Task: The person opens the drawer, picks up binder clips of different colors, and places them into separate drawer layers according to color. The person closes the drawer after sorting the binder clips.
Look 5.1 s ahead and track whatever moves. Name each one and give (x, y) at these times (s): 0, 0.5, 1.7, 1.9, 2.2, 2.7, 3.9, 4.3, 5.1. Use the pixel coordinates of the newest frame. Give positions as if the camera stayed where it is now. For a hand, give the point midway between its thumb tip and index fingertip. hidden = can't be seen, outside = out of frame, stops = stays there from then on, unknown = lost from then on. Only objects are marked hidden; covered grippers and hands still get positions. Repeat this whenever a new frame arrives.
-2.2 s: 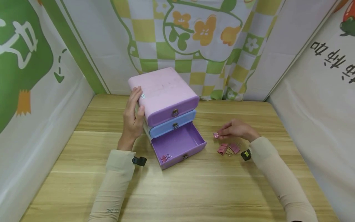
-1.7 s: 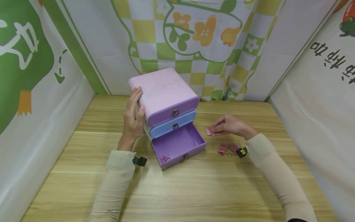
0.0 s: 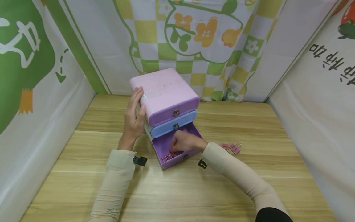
large pink binder clip: (225, 146) (225, 146) (225, 146) (225, 146) (224, 149) (219, 148) (191, 129) (180, 140) (173, 145)
right hand: (166, 151) (171, 146) (216, 153) (224, 153) (225, 148) (219, 145) (194, 125) (181, 136) (176, 136)

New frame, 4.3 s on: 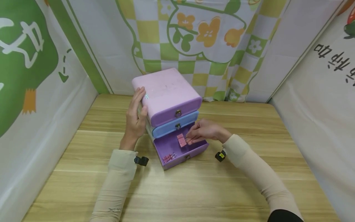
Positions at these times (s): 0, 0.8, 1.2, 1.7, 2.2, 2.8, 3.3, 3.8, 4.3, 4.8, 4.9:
large pink binder clip: (182, 140) (174, 145) stops
large pink binder clip: (236, 149) (236, 149) (236, 149) (236, 149) (237, 149) (226, 142) (209, 129) (190, 135) (185, 146) stops
right hand: (183, 136) (177, 136) (192, 127) (218, 126) (232, 138) (223, 138) (207, 125) (190, 129) (183, 140) (188, 133) (190, 131)

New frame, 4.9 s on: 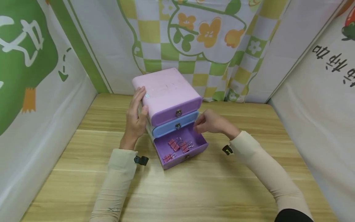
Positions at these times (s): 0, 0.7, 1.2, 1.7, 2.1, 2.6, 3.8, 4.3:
purple plastic drawer: (180, 147) (180, 147) (180, 147) (180, 147) (180, 147) (179, 144) (175, 138) (174, 136)
right hand: (190, 130) (193, 156) (185, 161) (185, 162) (184, 159) (183, 155) (175, 139) (173, 137)

